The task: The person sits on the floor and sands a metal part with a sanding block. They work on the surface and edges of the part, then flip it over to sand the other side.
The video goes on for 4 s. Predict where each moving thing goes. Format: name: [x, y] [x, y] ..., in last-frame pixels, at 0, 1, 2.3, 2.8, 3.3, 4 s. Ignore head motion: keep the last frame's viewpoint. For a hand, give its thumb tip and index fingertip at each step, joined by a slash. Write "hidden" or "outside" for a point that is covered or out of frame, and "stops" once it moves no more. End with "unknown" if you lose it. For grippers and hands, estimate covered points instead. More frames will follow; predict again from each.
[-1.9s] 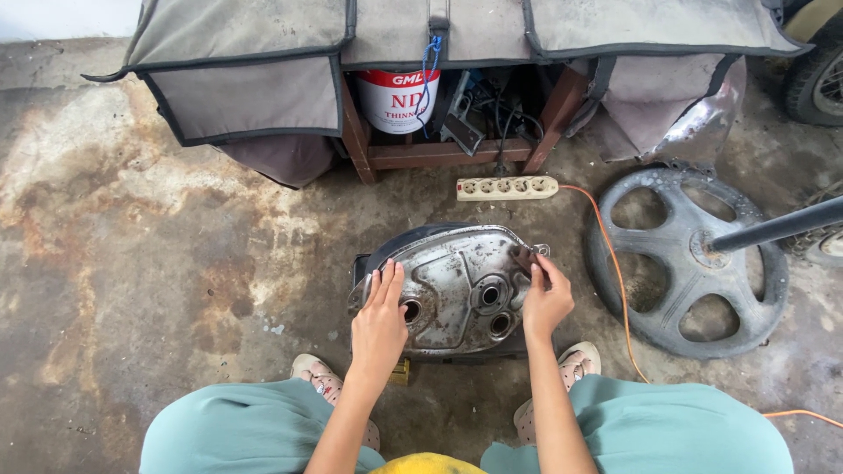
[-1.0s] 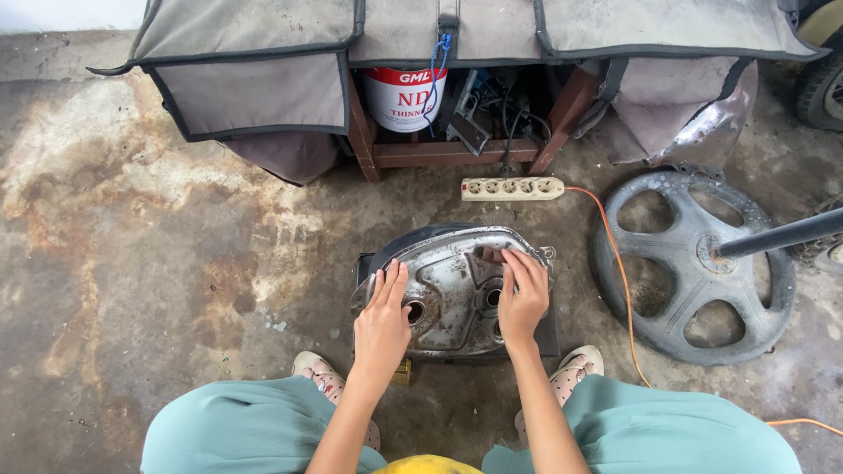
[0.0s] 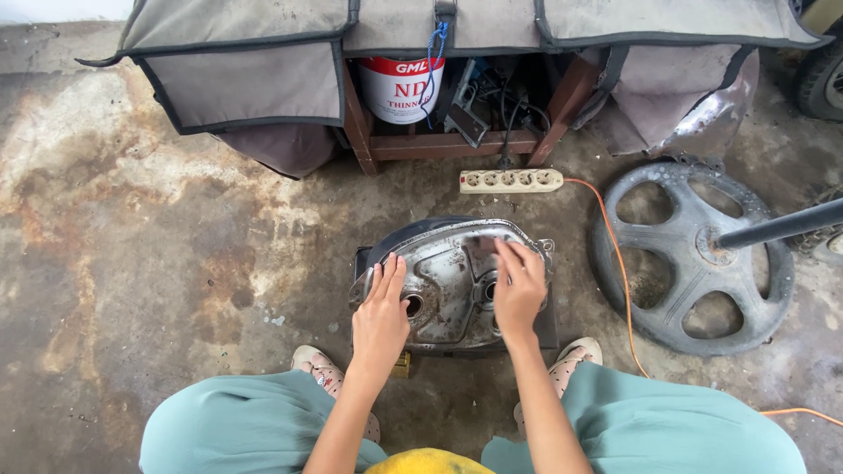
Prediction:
rolled brown sandpaper: [491, 246] [520, 253] [497, 253] [486, 256] [488, 251] [512, 254]
right hand: [502, 251]/[501, 239] [524, 257]/[525, 247] [503, 256]/[500, 245] [498, 261]/[493, 250] [498, 256]/[496, 245] [517, 260]/[517, 250]

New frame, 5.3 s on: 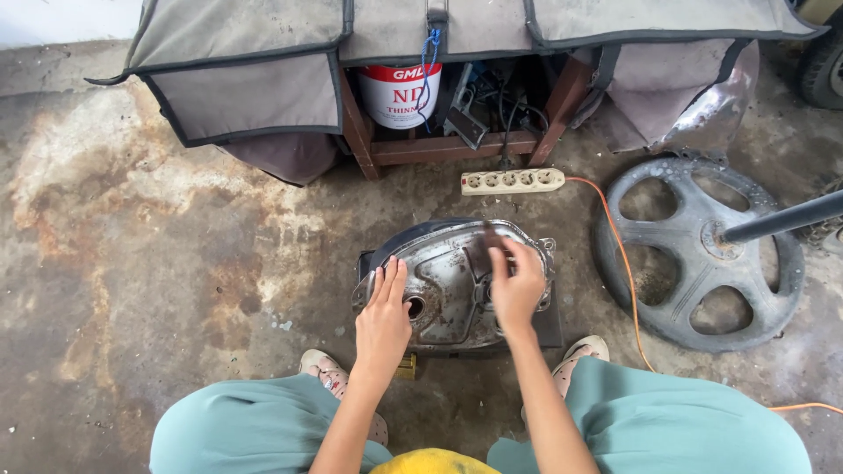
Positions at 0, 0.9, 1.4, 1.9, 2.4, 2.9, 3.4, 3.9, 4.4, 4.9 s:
rolled brown sandpaper: [497, 245] [527, 248] [519, 259] [537, 284] [516, 285] [519, 286] [519, 281] [519, 279] [517, 278] [518, 299]
right hand: [495, 247]/[504, 240] [524, 254]/[534, 247] [527, 265]/[522, 253] [531, 284]/[538, 278] [516, 288]/[521, 283] [512, 289]/[523, 288] [513, 284]/[524, 282] [518, 284]/[528, 280] [512, 282]/[523, 277] [509, 300]/[519, 295]

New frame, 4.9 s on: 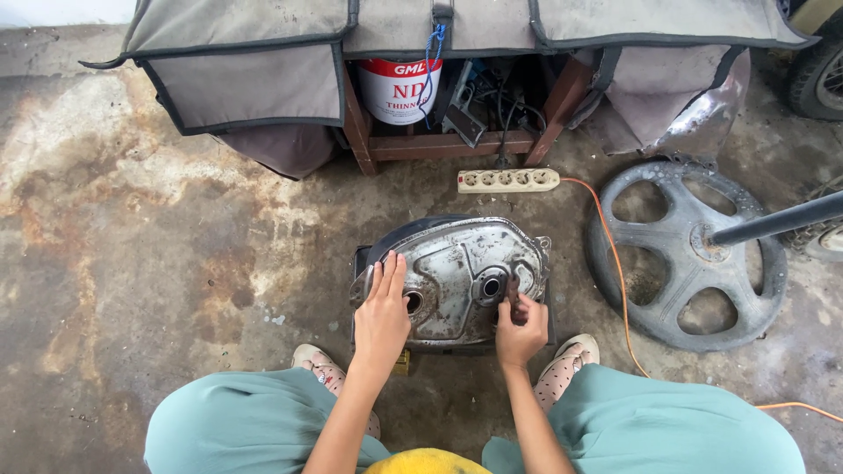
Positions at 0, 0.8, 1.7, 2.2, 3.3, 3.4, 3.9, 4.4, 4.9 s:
rolled brown sandpaper: [514, 298] [509, 279] [514, 278] [517, 279] [507, 271] [521, 276] [514, 274] [518, 268] [499, 271]
right hand: [506, 299]/[515, 294] [508, 282]/[515, 276] [510, 281]/[517, 275] [511, 283]/[519, 278] [503, 276]/[513, 270] [514, 279]/[524, 274] [511, 277]/[519, 271] [514, 275]/[521, 270] [503, 275]/[509, 270]

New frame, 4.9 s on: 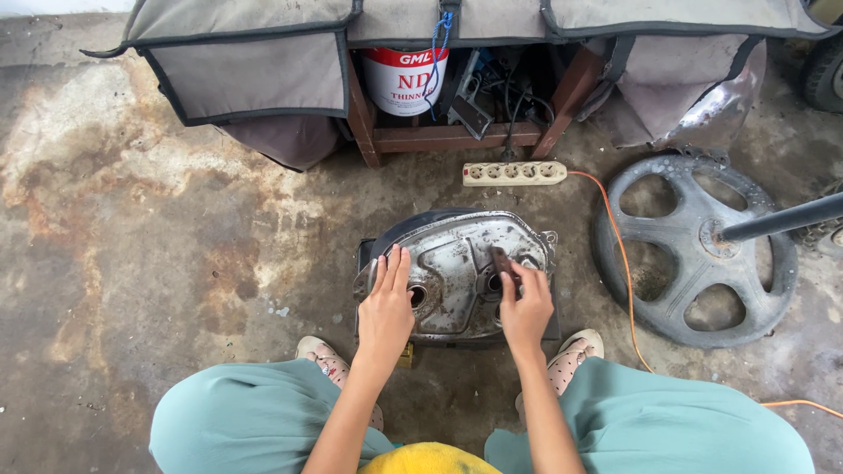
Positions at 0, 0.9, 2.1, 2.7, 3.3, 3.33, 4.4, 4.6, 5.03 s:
rolled brown sandpaper: [503, 267] [502, 264] [525, 270] [504, 266] [524, 271] [526, 271] [521, 266] [509, 269] [503, 267]
right hand: [506, 271]/[512, 266] [504, 269]/[512, 262] [518, 273]/[526, 267] [507, 273]/[513, 265] [520, 275]/[529, 269] [523, 276]/[531, 270] [517, 274]/[527, 268] [506, 276]/[517, 269] [503, 274]/[514, 266]

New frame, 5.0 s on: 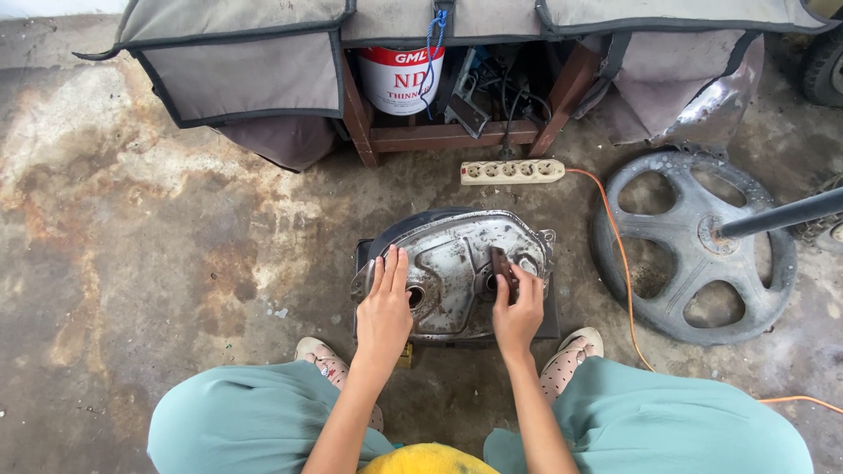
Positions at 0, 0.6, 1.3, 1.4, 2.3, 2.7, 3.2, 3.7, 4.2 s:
rolled brown sandpaper: [502, 267] [522, 267] [493, 272] [488, 272] [519, 272] [518, 281] [522, 294] [462, 265] [537, 244]
right hand: [501, 274]/[512, 266] [516, 275]/[526, 268] [506, 274]/[497, 269] [495, 276]/[480, 272] [516, 279]/[528, 274] [516, 287]/[529, 282] [516, 295]/[530, 289] [476, 265]/[467, 257] [535, 250]/[531, 239]

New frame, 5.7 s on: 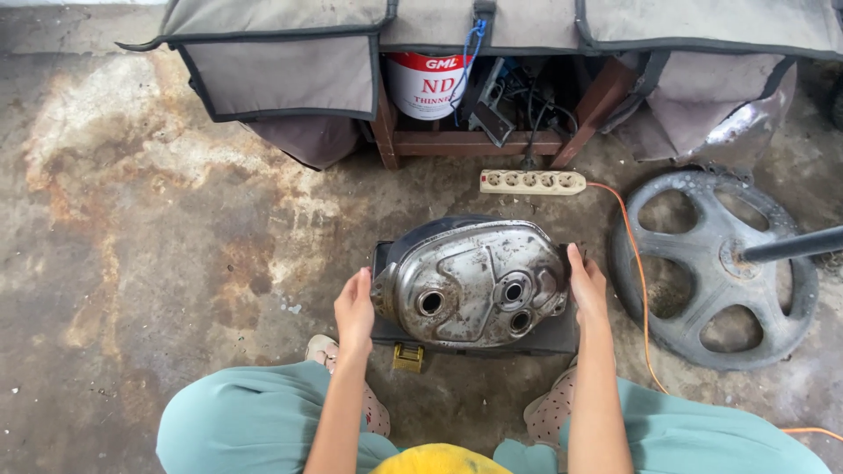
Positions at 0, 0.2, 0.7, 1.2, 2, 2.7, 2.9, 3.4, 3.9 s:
metal motorcycle fuel tank: [469, 283] [469, 285] [472, 267] [475, 238] [460, 245] [458, 284] [460, 283] [462, 298] [472, 281]
rolled brown sandpaper: [576, 255] [571, 259] [587, 256] [599, 245] [593, 249] [597, 273] [601, 280] [601, 293] [579, 312]
left hand: [364, 272]/[367, 272] [377, 282]/[378, 271] [366, 269]/[365, 267] [341, 255]/[360, 258] [343, 282]/[355, 282] [382, 223]/[369, 221] [409, 220]/[396, 231] [407, 240]/[396, 258] [436, 256]/[429, 277]
right hand: [570, 248]/[579, 261] [556, 247]/[579, 258] [574, 244]/[590, 246] [587, 230]/[591, 235] [575, 232]/[581, 237] [574, 264]/[580, 263] [571, 265]/[580, 257] [576, 272]/[583, 267] [568, 291]/[565, 304]

